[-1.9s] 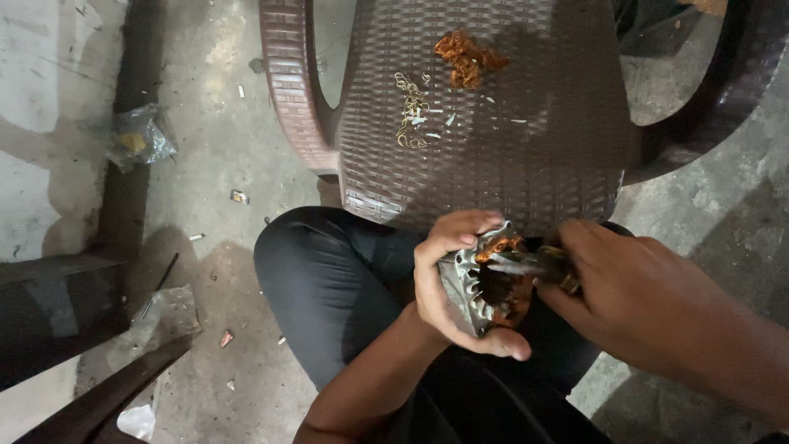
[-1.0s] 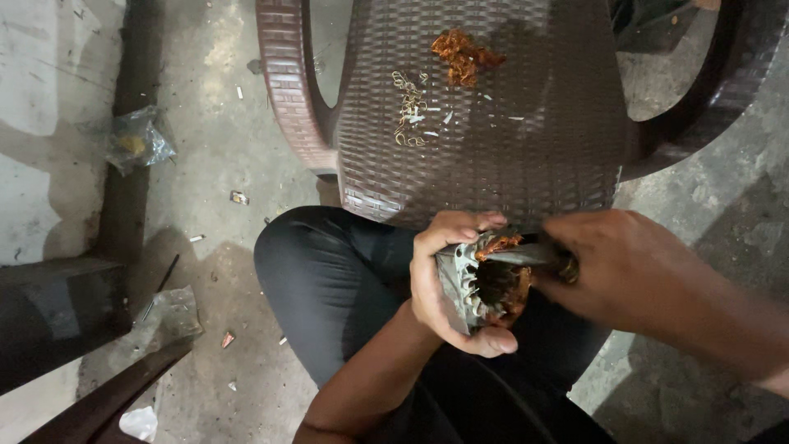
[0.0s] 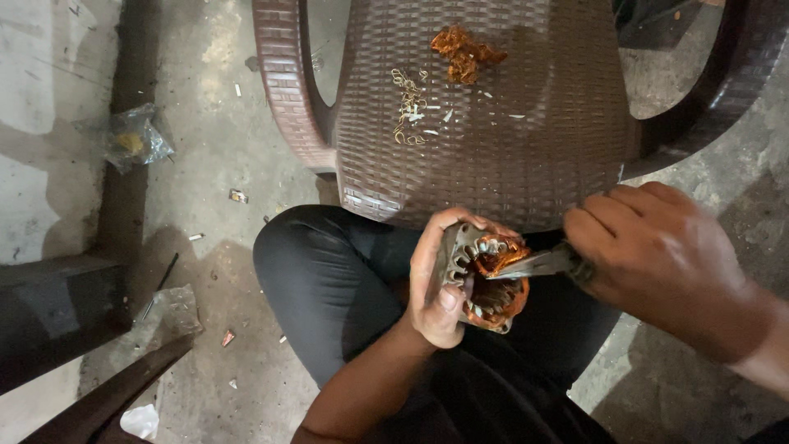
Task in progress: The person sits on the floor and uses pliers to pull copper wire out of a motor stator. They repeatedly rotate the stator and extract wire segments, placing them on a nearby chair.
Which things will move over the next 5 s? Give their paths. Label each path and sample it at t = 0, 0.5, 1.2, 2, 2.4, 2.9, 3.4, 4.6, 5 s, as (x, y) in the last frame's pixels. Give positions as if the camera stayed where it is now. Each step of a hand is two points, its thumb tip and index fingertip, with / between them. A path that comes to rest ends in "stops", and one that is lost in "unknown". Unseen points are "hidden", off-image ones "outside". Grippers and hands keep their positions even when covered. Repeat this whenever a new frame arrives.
motor stator with copper windings: (481, 277) (476, 274) (480, 283) (480, 279) (483, 274) (480, 274) (468, 263) (451, 264) (461, 269)
needle-nose pliers: (551, 261) (546, 266) (577, 260) (558, 257) (552, 266) (545, 271) (595, 263) hidden hidden
left hand: (455, 291)/(481, 220) (452, 308)/(466, 215) (480, 335)/(465, 229) (469, 318)/(473, 221) (474, 311)/(479, 216) (469, 307)/(482, 220) (452, 315)/(455, 209) (425, 350)/(424, 213) (439, 355)/(431, 220)
right hand: (572, 250)/(592, 235) (573, 284)/(576, 241) (612, 280)/(617, 216) (586, 266)/(611, 235) (614, 256)/(629, 257) (601, 267)/(616, 254) (615, 267)/(634, 220) (438, 280)/(446, 244) (437, 284)/(452, 243)

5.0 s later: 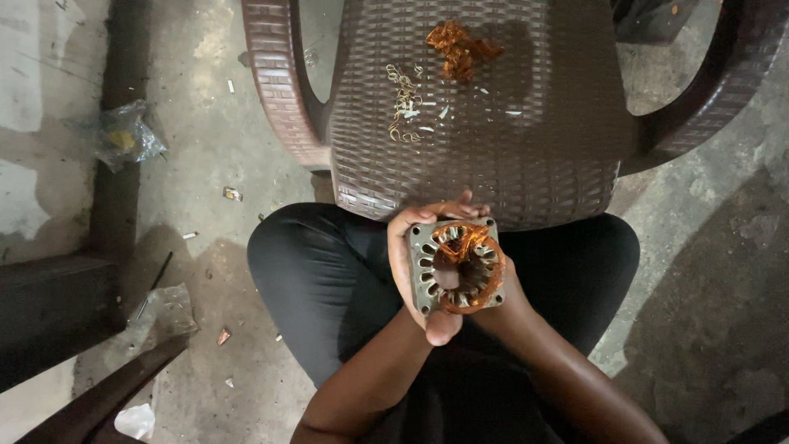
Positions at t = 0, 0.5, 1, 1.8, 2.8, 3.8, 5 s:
motor stator with copper windings: (457, 265) (460, 265) (469, 260) (471, 249) (462, 272) (449, 265) (458, 284)
left hand: (437, 353)/(427, 217) (472, 356)/(427, 222) (503, 341)/(440, 221) (521, 317)/(433, 217) (432, 286)/(457, 216) (396, 279)/(444, 213) (441, 368)/(428, 237)
right hand: (434, 280)/(448, 239) (432, 280)/(450, 233) (472, 239)/(467, 205) (458, 238)/(459, 206) (457, 248)/(462, 234) (446, 256)/(449, 225) (469, 305)/(469, 252)

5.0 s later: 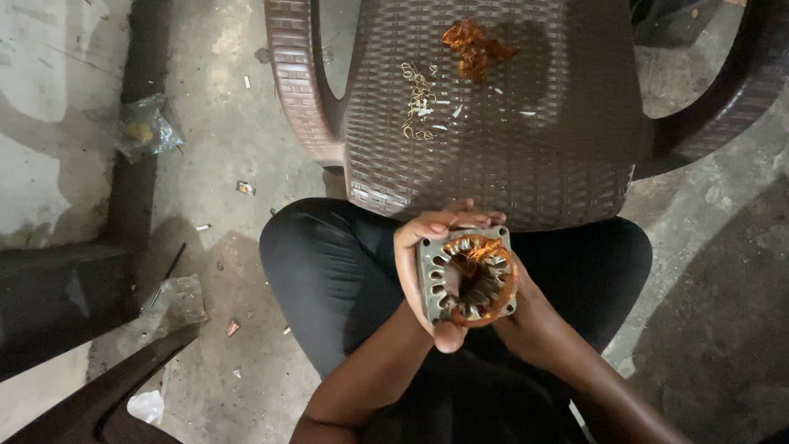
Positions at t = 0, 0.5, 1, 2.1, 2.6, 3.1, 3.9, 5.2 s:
motor stator with copper windings: (467, 276) (474, 277) (466, 265) (474, 275) (472, 262) (468, 267) (446, 268) (470, 282)
needle-nose pliers: hidden hidden hidden hidden hidden hidden (532, 246) (565, 246)
left hand: (447, 360)/(439, 229) (445, 364)/(448, 229) (409, 320)/(450, 214) (495, 354)/(441, 252) (509, 328)/(445, 231) (429, 278)/(468, 217) (418, 310)/(437, 219) (470, 333)/(488, 226)
right hand: (476, 302)/(478, 249) (472, 302)/(464, 266) (481, 303)/(481, 240) (455, 321)/(458, 259) (454, 292)/(457, 248) (456, 274)/(461, 248) (518, 275)/(502, 252) (607, 239)/(613, 206)

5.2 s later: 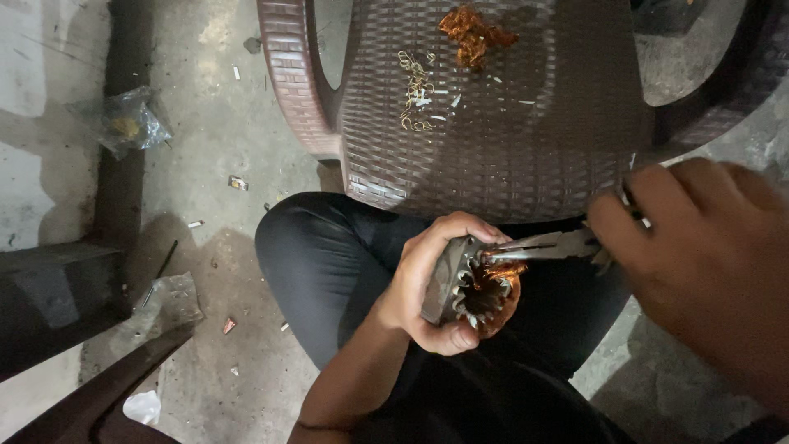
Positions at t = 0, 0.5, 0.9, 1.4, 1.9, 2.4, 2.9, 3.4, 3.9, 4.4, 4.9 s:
motor stator with copper windings: (471, 287) (472, 295) (471, 290) (462, 296) (472, 308) (474, 307) (483, 308) (482, 313) (483, 319) (487, 300) (492, 299)
needle-nose pliers: (566, 245) (578, 262) (565, 261) (578, 288) (549, 320) (535, 319) (535, 318) (532, 319) (535, 317) (535, 314) (538, 305)
left hand: (472, 341)/(488, 229) (468, 323)/(498, 244) (465, 304)/(499, 241) (474, 363)/(462, 256) (507, 375)/(486, 276) (510, 373)/(477, 276) (519, 374)/(491, 277) (517, 378)/(490, 284) (508, 392)/(487, 288) (527, 360)/(502, 273) (528, 377)/(503, 266)
right hand: (609, 238)/(615, 205) (625, 236)/(629, 218) (620, 234)/(624, 215) (633, 324)/(614, 296) (575, 361)/(561, 339) (551, 362)/(540, 320) (538, 377)/(516, 333) (520, 391)/(507, 363) (514, 360)/(515, 339) (530, 354)/(524, 324) (509, 353)/(506, 318)

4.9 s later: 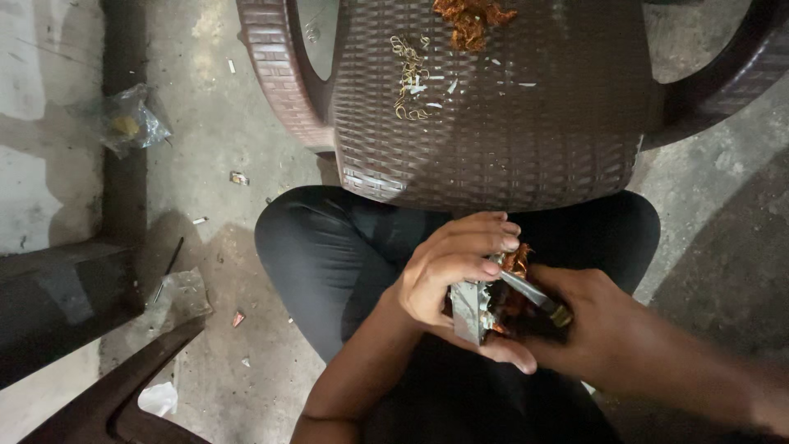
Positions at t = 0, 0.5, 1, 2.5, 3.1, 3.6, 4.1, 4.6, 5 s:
motor stator with copper windings: (487, 297) (484, 291) (483, 293) (480, 253) (458, 267) (455, 268) (445, 253) (473, 260) (471, 245)
needle-nose pliers: (539, 300) (540, 287) (545, 292) (555, 240) (536, 267) hidden hidden hidden hidden
left hand: (527, 376)/(496, 265) (512, 378)/(479, 249) (507, 382)/(478, 254) (437, 279)/(473, 196) (448, 360)/(417, 215) (445, 371)/(412, 213) (455, 359)/(396, 200) (501, 352)/(428, 219) (510, 321)/(420, 220)
right hand: (509, 349)/(507, 313) (542, 331)/(535, 297) (544, 331)/(540, 284) (578, 254)/(610, 236) (556, 313)/(539, 253) (457, 272)/(443, 246) (440, 265)/(440, 214) (444, 257)/(444, 208) (438, 257)/(460, 205)

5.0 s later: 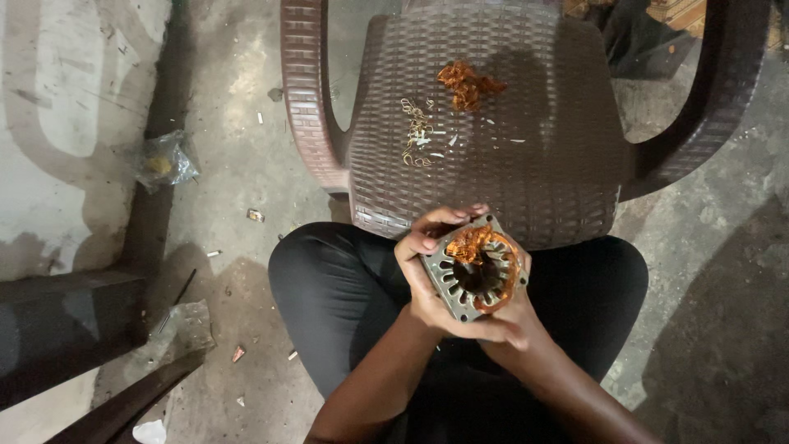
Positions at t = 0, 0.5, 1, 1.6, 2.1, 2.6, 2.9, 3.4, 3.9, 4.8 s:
motor stator with copper windings: (475, 268) (480, 268) (474, 264) (479, 264) (484, 263) (488, 256) (482, 243) (486, 269) (487, 286) (487, 268)
left hand: (511, 341)/(431, 243) (518, 338)/(441, 243) (515, 340)/(431, 244) (517, 332)/(442, 241) (526, 328)/(447, 247) (516, 317)/(454, 214) (529, 303)/(437, 201) (515, 318)/(473, 220) (508, 339)/(477, 246) (523, 319)/(469, 229)
right hand: (445, 286)/(466, 240) (460, 292)/(461, 265) (453, 299)/(452, 262) (459, 272)/(467, 235) (467, 256)/(474, 230) (471, 255)/(471, 224) (471, 241)/(471, 213) (476, 257)/(473, 243) (480, 263)/(487, 255) (469, 277)/(464, 256)

